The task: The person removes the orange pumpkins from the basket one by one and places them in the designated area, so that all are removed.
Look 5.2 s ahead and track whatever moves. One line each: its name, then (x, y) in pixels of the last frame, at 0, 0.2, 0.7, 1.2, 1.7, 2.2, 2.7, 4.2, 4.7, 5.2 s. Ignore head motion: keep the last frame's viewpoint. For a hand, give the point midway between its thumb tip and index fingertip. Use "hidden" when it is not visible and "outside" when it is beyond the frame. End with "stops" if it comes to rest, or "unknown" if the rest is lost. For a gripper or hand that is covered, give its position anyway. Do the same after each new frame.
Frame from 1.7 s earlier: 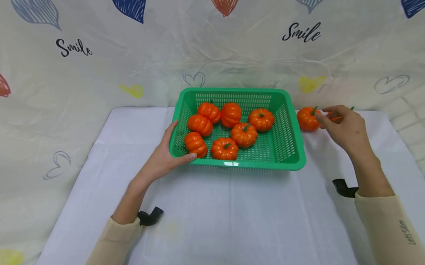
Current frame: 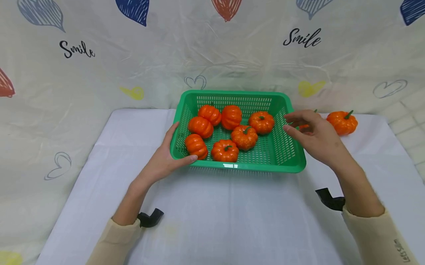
right hand: (291, 124) (287, 127) (275, 136) (262, 143) (256, 146) (251, 147) (248, 149) (231, 146) stops

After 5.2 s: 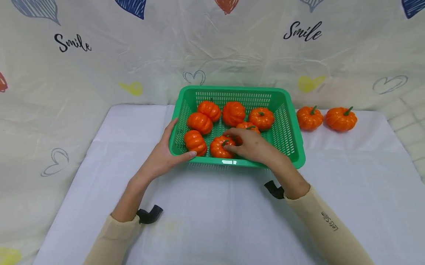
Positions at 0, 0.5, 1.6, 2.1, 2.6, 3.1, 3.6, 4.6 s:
small orange pumpkin: (223, 147) (223, 146) (223, 146) (224, 139) (225, 133) (236, 127) (250, 123) (274, 114)
right hand: (229, 142) (231, 143) (231, 141) (232, 134) (234, 128) (246, 123) (261, 118) (288, 110)

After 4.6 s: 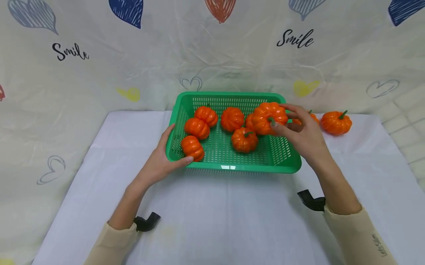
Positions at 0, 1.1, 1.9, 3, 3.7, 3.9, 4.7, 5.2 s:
small orange pumpkin: (270, 119) (303, 116) (325, 123) (338, 134) (338, 143) (338, 145) stops
right hand: (283, 114) (318, 113) (340, 122) (356, 133) (359, 139) (360, 142) (365, 145) (380, 136)

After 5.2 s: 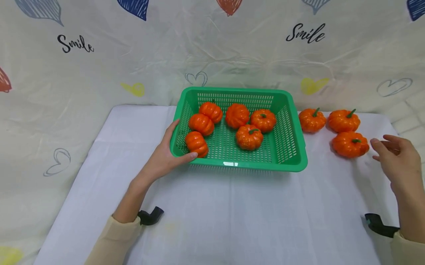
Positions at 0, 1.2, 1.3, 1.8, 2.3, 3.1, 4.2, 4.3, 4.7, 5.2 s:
small orange pumpkin: (250, 137) (250, 137) (250, 137) (250, 137) (250, 137) (250, 137) (250, 137) (250, 137) (249, 140) (250, 146)
right hand: (391, 137) (345, 126) (337, 128) (315, 133) (297, 134) (275, 131) (256, 140) (256, 140) (255, 143) (255, 149)

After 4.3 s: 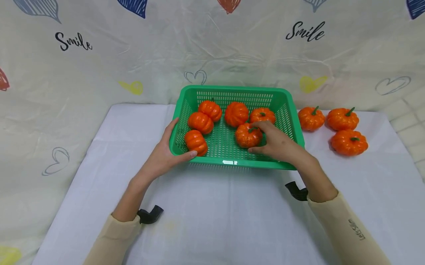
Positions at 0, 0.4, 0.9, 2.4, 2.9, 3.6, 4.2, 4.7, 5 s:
small orange pumpkin: (248, 135) (248, 138) (249, 144) (264, 125) (277, 122) (291, 117) (316, 117) (326, 123) (326, 127)
right hand: (256, 138) (255, 142) (255, 147) (272, 124) (284, 119) (300, 115) (328, 112) (337, 118) (337, 124)

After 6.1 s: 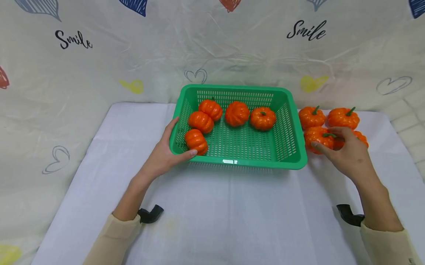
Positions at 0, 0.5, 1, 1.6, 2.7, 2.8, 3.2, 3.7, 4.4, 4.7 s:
right hand: (330, 135) (326, 137) (329, 136) (332, 127) (301, 115) (298, 114) (289, 112) (281, 112) (271, 115) (267, 116)

